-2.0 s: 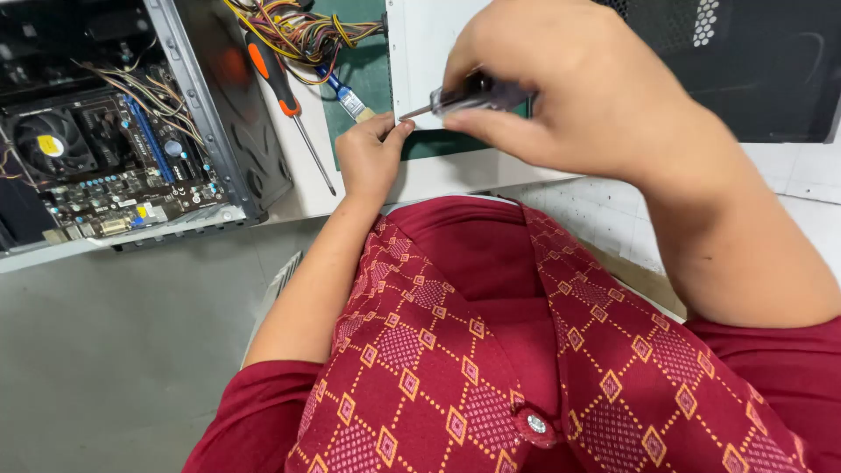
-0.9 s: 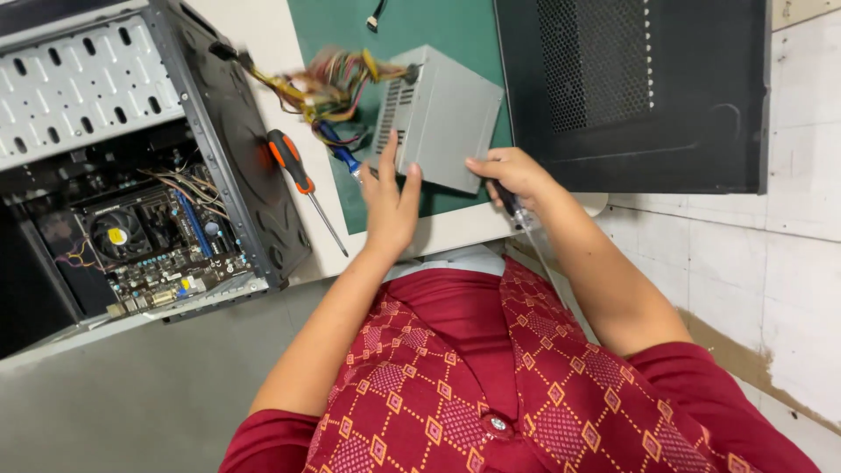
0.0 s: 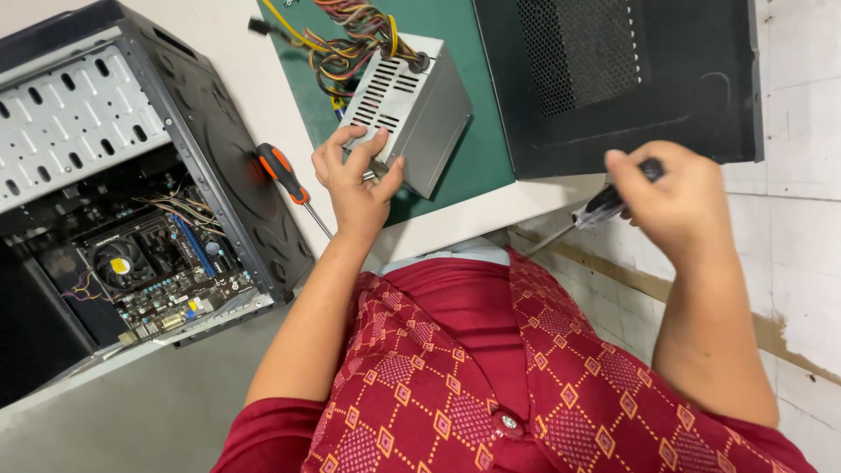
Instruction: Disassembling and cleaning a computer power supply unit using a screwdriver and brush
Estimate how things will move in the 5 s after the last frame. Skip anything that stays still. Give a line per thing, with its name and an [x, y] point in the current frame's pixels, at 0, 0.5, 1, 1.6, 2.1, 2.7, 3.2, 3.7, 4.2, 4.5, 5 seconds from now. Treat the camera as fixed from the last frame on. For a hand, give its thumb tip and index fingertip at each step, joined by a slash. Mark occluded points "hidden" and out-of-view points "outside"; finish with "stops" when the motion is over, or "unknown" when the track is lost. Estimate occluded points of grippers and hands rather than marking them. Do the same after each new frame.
grey power supply unit with cables: [410, 113] [414, 126] [417, 130] [418, 133] [421, 135] [420, 142] [422, 142] [419, 138] stops
screwdriver with black and clear handle: [589, 214] [526, 253] [508, 274] [509, 274] [521, 261] [526, 264] [539, 246] [522, 256] [535, 240] [530, 241] [522, 238]
left hand: [400, 159]/[386, 138] [417, 186]/[405, 168] [416, 187]/[407, 169] [412, 185]/[404, 167] [414, 185]/[406, 167] [414, 186]/[406, 166] [417, 189]/[409, 168] [406, 183]/[396, 160] [409, 182]/[399, 158] [407, 182]/[396, 158] [399, 178]/[389, 156]
right hand: [611, 156]/[619, 180] [563, 288]/[539, 259] [529, 291]/[527, 271] [526, 290]/[528, 267] [557, 288]/[554, 271] [559, 298]/[577, 285] [578, 284]/[589, 265] [568, 306]/[580, 276] [590, 269]/[598, 255] [569, 280]/[591, 271] [570, 276]/[591, 264]

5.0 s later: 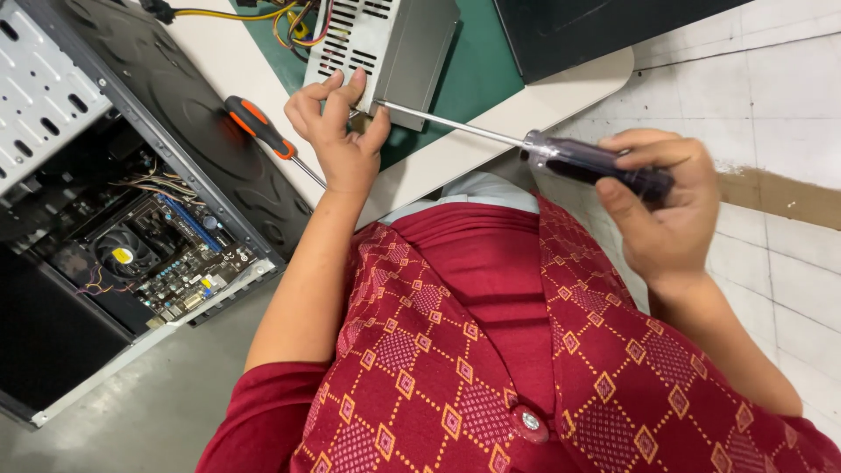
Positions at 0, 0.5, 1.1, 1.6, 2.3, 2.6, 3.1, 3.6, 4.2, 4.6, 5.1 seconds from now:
right hand: [601, 182]/[627, 162] [606, 183]/[636, 128] [606, 192]/[624, 166] [590, 176]/[632, 165] [603, 163]/[598, 197] [611, 199]/[631, 156] [580, 190]/[612, 178] [578, 179]/[603, 130] [581, 177]/[597, 206] [591, 185]/[653, 122] [593, 176]/[601, 160]

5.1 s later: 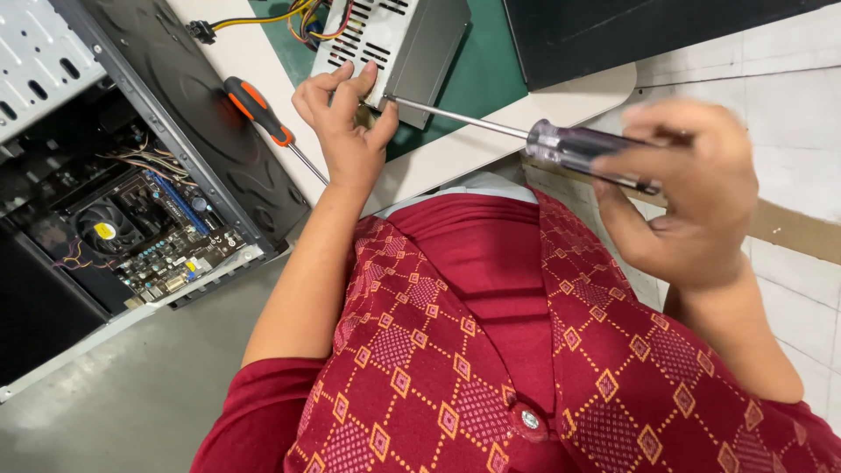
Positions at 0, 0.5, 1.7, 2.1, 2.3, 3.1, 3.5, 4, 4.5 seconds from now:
grey power supply unit with cables: [394, 47] [396, 46] [387, 23] [389, 24] [387, 24] [384, 27] [386, 29] [377, 40] [381, 40]
screwdriver with black and clear handle: [541, 139] [546, 135] [409, 86] [402, 90] [402, 99] [408, 94] [402, 102] [489, 69] [537, 82]
left hand: [390, 102]/[373, 69] [393, 103]/[376, 71] [390, 96]/[366, 63] [391, 102]/[370, 64] [395, 104]/[373, 65] [396, 100]/[371, 66] [396, 104]/[375, 67] [371, 87]/[346, 54] [369, 90]/[351, 57]
right hand: [605, 179]/[615, 163] [585, 166]/[649, 168] [390, 95]/[392, 86] [398, 105]/[402, 86] [398, 108]/[400, 87] [402, 105]/[399, 91] [398, 108]/[405, 91] [484, 53]/[500, 42] [643, 58]/[616, 62]

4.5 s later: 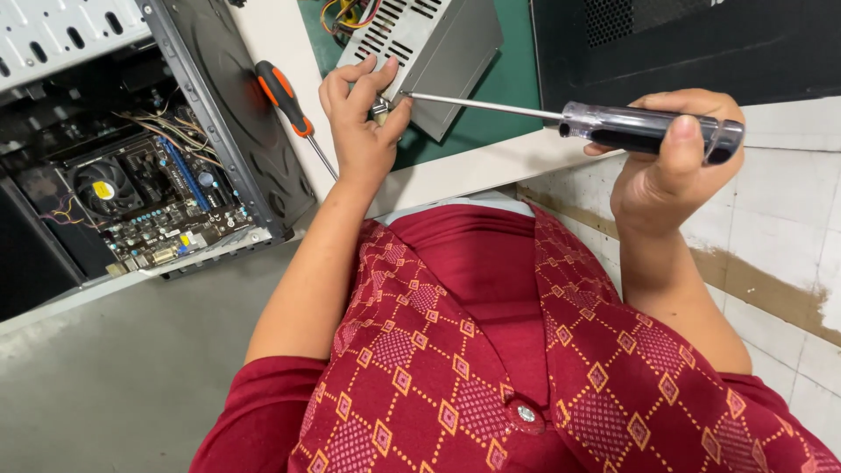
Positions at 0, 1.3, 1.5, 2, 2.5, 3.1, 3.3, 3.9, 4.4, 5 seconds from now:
screwdriver with black and clear handle: [574, 120] [566, 121] [550, 136] [550, 132] [556, 124] [559, 121] [561, 115] [445, 103] [437, 111] [448, 111]
left hand: [404, 99]/[394, 66] [404, 98]/[392, 65] [400, 96]/[388, 62] [405, 99]/[391, 65] [407, 99]/[394, 66] [408, 99]/[395, 66] [409, 99]/[396, 65] [414, 102]/[400, 69] [423, 110]/[409, 75] [431, 114]/[414, 78]
right hand: [677, 115]/[647, 114] [649, 126]/[660, 111] [595, 174]/[629, 158] [595, 168]/[659, 158] [618, 161]/[688, 121] [624, 150]/[693, 98] [612, 137]/[741, 74] [424, 106]/[420, 105] [426, 109]/[433, 109] [433, 115]/[435, 113]

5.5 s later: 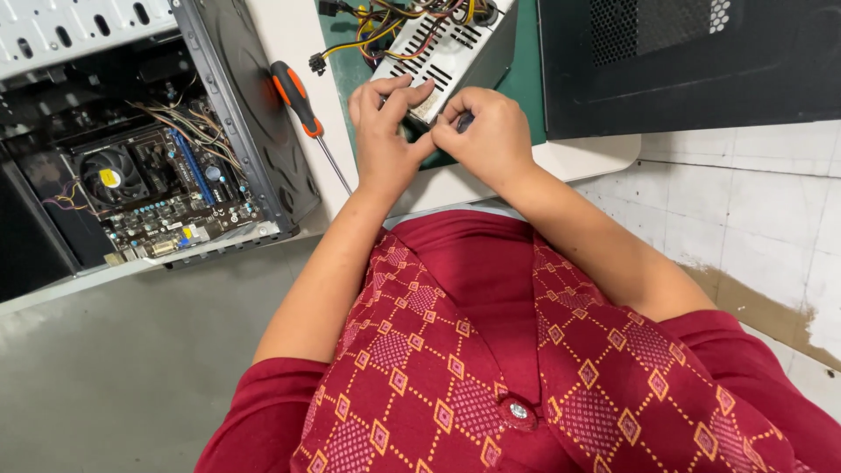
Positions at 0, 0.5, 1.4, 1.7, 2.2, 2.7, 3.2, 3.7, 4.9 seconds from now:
grey power supply unit with cables: [447, 55] [446, 56] [434, 61] [436, 63] [434, 63] [433, 64] [434, 67] [433, 65] [436, 48]
screwdriver with black and clear handle: [463, 121] [458, 120] [620, 125] [584, 126] [574, 132] [570, 131] [571, 136] [583, 116] [470, 118]
left hand: [446, 121]/[429, 87] [441, 120]/[430, 86] [421, 104]/[407, 70] [421, 108]/[409, 72] [418, 105]/[406, 72] [418, 106]/[406, 72] [421, 109]/[410, 76] stops
right hand: [447, 123]/[450, 125] [446, 124]/[451, 122] [763, 99]/[753, 115] [704, 105]/[693, 116] [654, 130]/[681, 132] [629, 168]/[674, 129] [626, 168]/[658, 170] [636, 141]/[698, 119] [440, 111]/[437, 107]

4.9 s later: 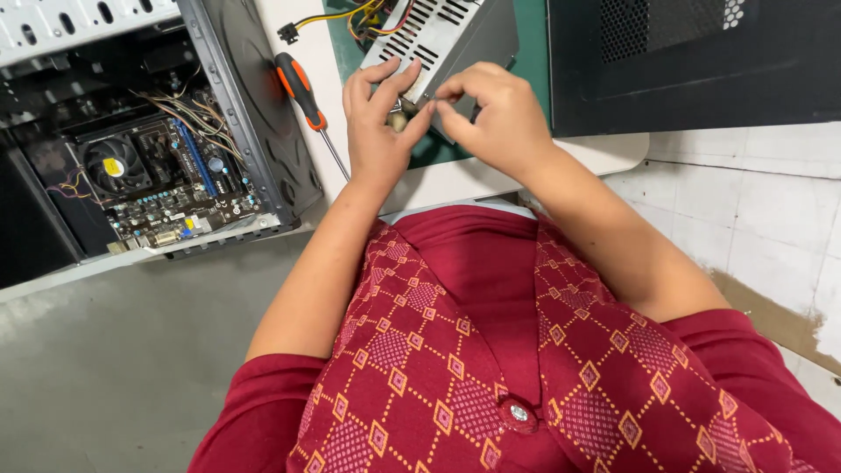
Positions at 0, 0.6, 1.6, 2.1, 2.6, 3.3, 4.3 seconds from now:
grey power supply unit with cables: [442, 39] [446, 47] [443, 45] [484, 59] stops
screwdriver with black and clear handle: [474, 112] hidden hidden [562, 182] [565, 182] [555, 197] [550, 104]
left hand: [431, 103]/[417, 67] [444, 113]/[433, 79] [411, 82]/[399, 58] [432, 108]/[424, 97] [434, 121]/[427, 116] [433, 119]/[424, 118] [436, 130]/[431, 115]
right hand: [445, 104]/[442, 100] [449, 113]/[455, 111] [456, 117]/[488, 121] [515, 118]/[538, 98] [535, 122]/[546, 84] [525, 133]/[537, 83] [632, 30]/[633, 29]

